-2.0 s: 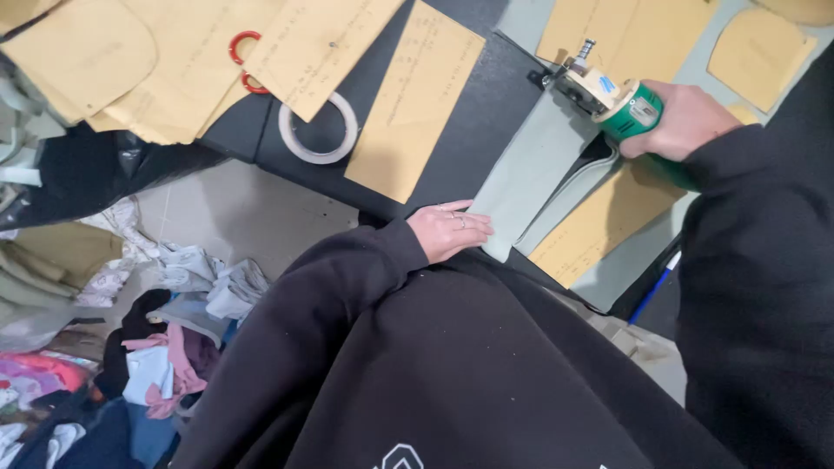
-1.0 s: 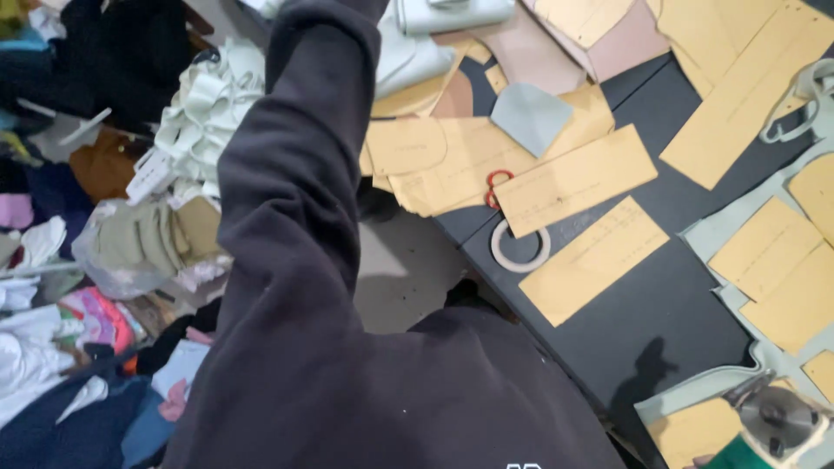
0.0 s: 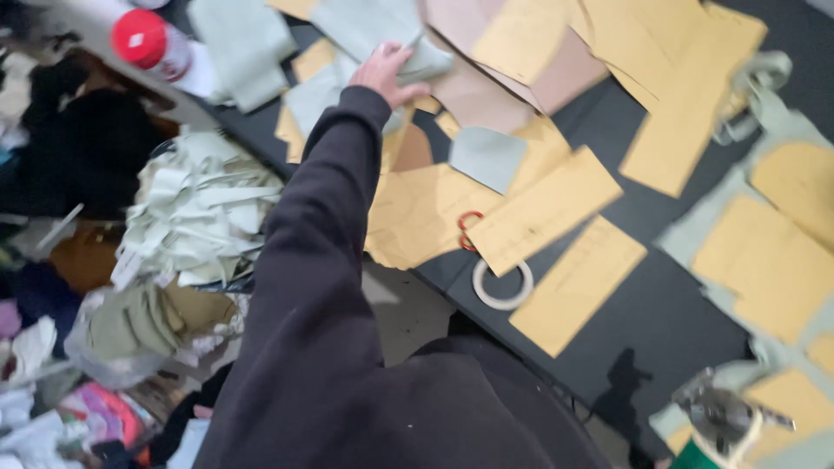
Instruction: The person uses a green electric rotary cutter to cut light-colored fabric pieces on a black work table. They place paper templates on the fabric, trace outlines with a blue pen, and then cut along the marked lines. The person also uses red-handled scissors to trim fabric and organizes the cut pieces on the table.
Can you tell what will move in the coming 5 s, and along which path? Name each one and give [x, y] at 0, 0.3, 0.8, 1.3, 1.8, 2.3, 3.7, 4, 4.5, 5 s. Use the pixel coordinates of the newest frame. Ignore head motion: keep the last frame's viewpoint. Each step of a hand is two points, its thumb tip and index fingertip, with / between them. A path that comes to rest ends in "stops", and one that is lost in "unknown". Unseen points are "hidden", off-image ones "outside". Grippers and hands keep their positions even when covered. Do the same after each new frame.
green electric rotary cutter: [714, 436] outside outside outside outside outside outside outside outside [821, 439]
pale green fabric strip: [378, 33] [497, 73] stops
pale green fabric strip: hidden hidden hidden hidden hidden hidden [711, 434] [706, 436] [714, 421] [718, 417]
tapered yellow paper template: [782, 410] [782, 410] outside [690, 328] [630, 312] stops
large pale green fabric sheet: [743, 248] [743, 248] [743, 248] [743, 248] outside outside [826, 432] [819, 406] outside outside
left hand: [417, 84]/[403, 50] [502, 231]/[520, 218] [721, 448]/[727, 414] [635, 368]/[659, 363] [610, 460]/[640, 468] [616, 463]/outside [623, 463]/outside [618, 462]/outside [627, 459]/[630, 455] [627, 453]/[632, 455]
right hand: outside/[698, 450] outside outside outside outside outside outside outside outside outside/[833, 441]

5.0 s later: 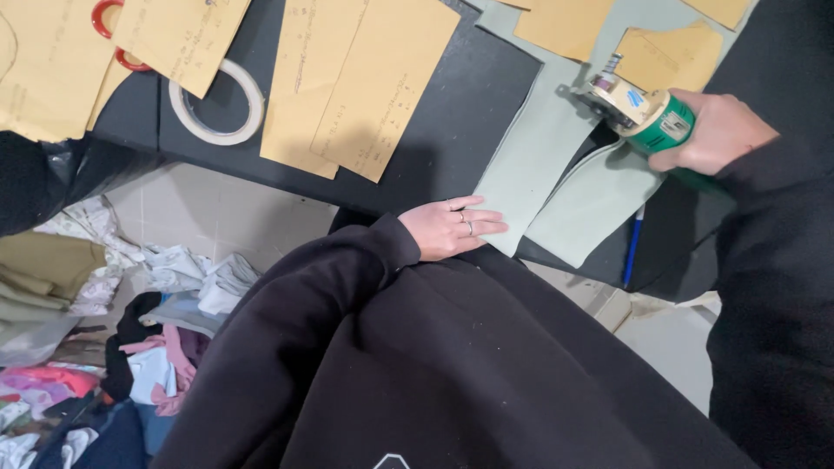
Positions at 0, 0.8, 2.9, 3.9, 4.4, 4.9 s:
green electric rotary cutter: [649, 120] [691, 185] hidden [701, 257] stops
blue pen with white cap: [633, 245] [633, 245] hidden [624, 257] [608, 246] [602, 243]
pale green fabric strip: [534, 163] [457, 183] outside hidden hidden hidden
small rectangular yellow paper template: [564, 26] [564, 26] [564, 26] [648, 16] [615, 223] [614, 224]
large pale green fabric sheet: [625, 26] [625, 26] [625, 26] [713, 149] [732, 173] [732, 173]
left hand: [467, 245]/[474, 241] [422, 232]/[451, 234] outside [564, 86]/[599, 32] [522, 266]/[545, 268] [539, 224]/[558, 224]
right hand: [654, 168]/[659, 116] [647, 213]/[690, 171] unknown

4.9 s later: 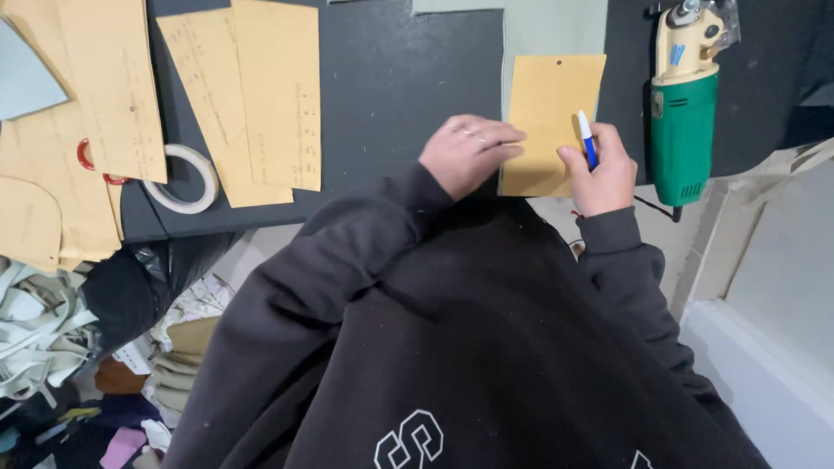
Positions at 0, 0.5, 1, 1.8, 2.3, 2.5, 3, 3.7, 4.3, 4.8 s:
green electric rotary cutter: [684, 107] [684, 107] [684, 107] [684, 107] [684, 107] [684, 107] [684, 107] [609, 228] [544, 257] [542, 242]
blue pen with white cap: [588, 141] [574, 140] [598, 74] [629, 60] [588, 115] [573, 205] [715, 77] [631, 70] stops
small rectangular yellow paper template: [553, 124] [542, 121] [530, 127] [524, 127] [527, 122] [528, 121] [509, 114] [302, 93] stops
large pale green fabric sheet: [554, 26] [554, 26] [554, 26] [554, 26] [554, 26] [554, 26] [554, 26] [554, 26] [455, 122] [437, 123]
left hand: [497, 157]/[516, 147] [514, 173]/[534, 158] [517, 183]/[546, 107] [511, 182]/[538, 109] [531, 166]/[554, 77] [532, 170]/[557, 72] [510, 184]/[535, 130] [488, 184]/[498, 176] [508, 176]/[511, 174] [502, 177]/[516, 174]
right hand: [563, 149]/[585, 132] [553, 147]/[575, 125] [608, 63]/[597, 63] [617, 53]/[613, 56] [586, 114]/[592, 98] [573, 195]/[575, 184] [698, 106]/[720, 114] [605, 239]/[594, 216] [533, 275]/[552, 250] [534, 258]/[555, 239]

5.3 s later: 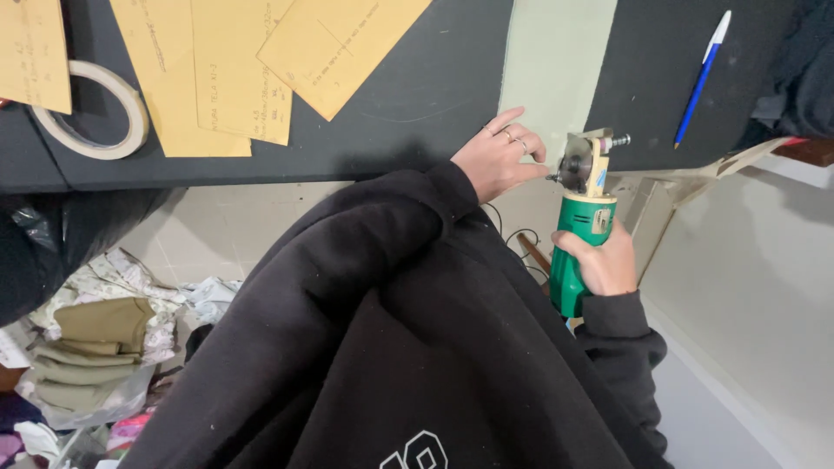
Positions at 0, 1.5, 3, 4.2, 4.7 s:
green electric rotary cutter: [584, 219] [634, 80] outside [597, 41] [597, 41]
short pale green fabric rectangle: hidden [564, 72] [572, 52] [249, 156] [144, 219]
long rectangular yellow paper template: [31, 55] [31, 55] [31, 55] [31, 55] outside
large pale green fabric sheet: [558, 65] outside stops
left hand: [521, 171]/[542, 172] [526, 160]/[541, 154] [542, 138]/[555, 130] [250, 187]/[223, 163] [145, 238]/[141, 213]
right hand: [559, 236]/[574, 223] [611, 101]/[620, 94] outside [469, 57]/[477, 3] [129, 132]/[119, 117]

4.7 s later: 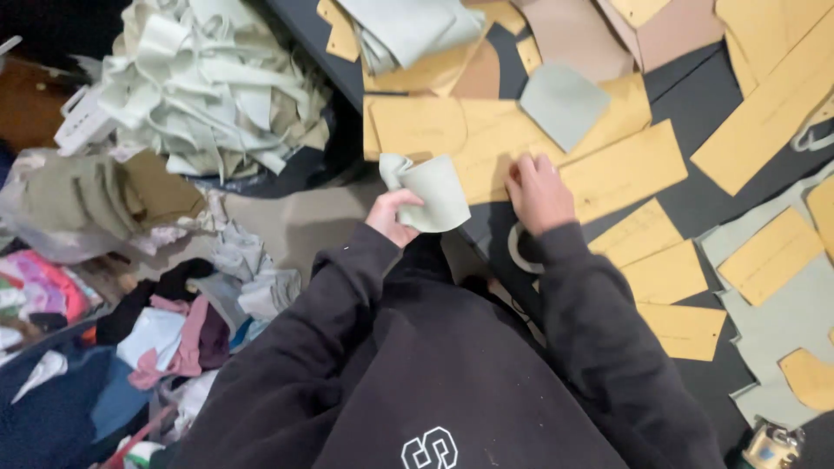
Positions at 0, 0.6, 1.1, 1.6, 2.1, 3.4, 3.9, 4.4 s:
red-handled scissors: hidden [563, 216] [509, 277] [486, 259] [492, 267] [508, 249] [512, 197] [540, 170]
short pale green fabric rectangle: [430, 191] [447, 161] [438, 152] [438, 160] [438, 162] [474, 203] [442, 183] [433, 147]
long rectangular yellow paper template: [615, 172] [505, 196] stops
left hand: [417, 197]/[430, 185] [428, 161]/[438, 148] [411, 154]/[431, 148] [413, 164]/[430, 148] [416, 165]/[433, 149] [451, 221]/[472, 190] [414, 192]/[419, 161] [381, 129]/[397, 96]
right hand: [508, 180]/[517, 173] [528, 242]/[561, 229] [525, 315]/[474, 304] [494, 303]/[446, 283] [480, 279]/[454, 289] [499, 292]/[462, 275] [474, 224]/[488, 217] [378, 160]/[394, 97]

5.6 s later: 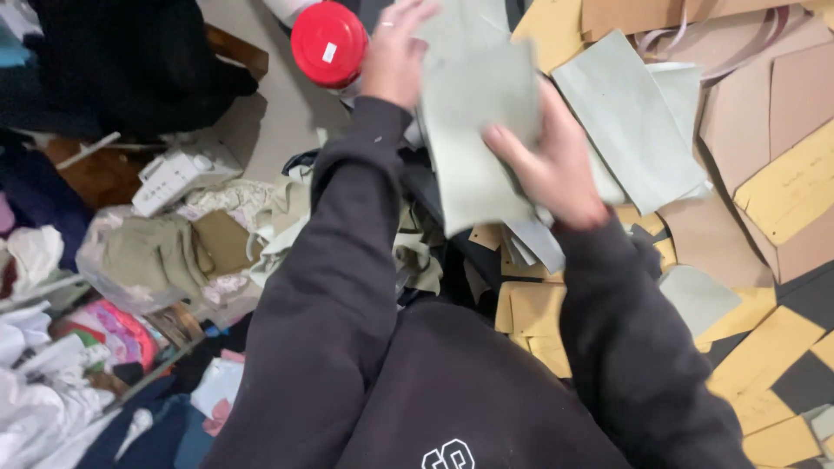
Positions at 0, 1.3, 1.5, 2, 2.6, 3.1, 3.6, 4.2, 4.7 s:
pale green fabric strip: [628, 120] [692, 144] [702, 148] [707, 163] [707, 163] [707, 163] [707, 163] hidden hidden
short pale green fabric rectangle: [480, 137] [563, 63] [563, 63] [563, 63] hidden hidden hidden hidden hidden
rounded pale fabric pocket piece: [697, 297] [765, 321] outside [797, 223] [797, 223] hidden hidden hidden hidden
tapered yellow paper template: [782, 440] [782, 440] [782, 440] [782, 440] [782, 440] [782, 440] [782, 440] outside outside
tapered yellow paper template: [762, 406] [762, 406] [762, 406] [762, 406] [762, 406] [762, 406] [762, 406] [743, 453] [695, 431]
small rectangular yellow paper template: outside outside outside outside outside outside outside outside [722, 466]
right hand: [494, 137]/[512, 79] [791, 338]/[797, 339] outside [712, 410]/[707, 403] outside outside outside outside outside

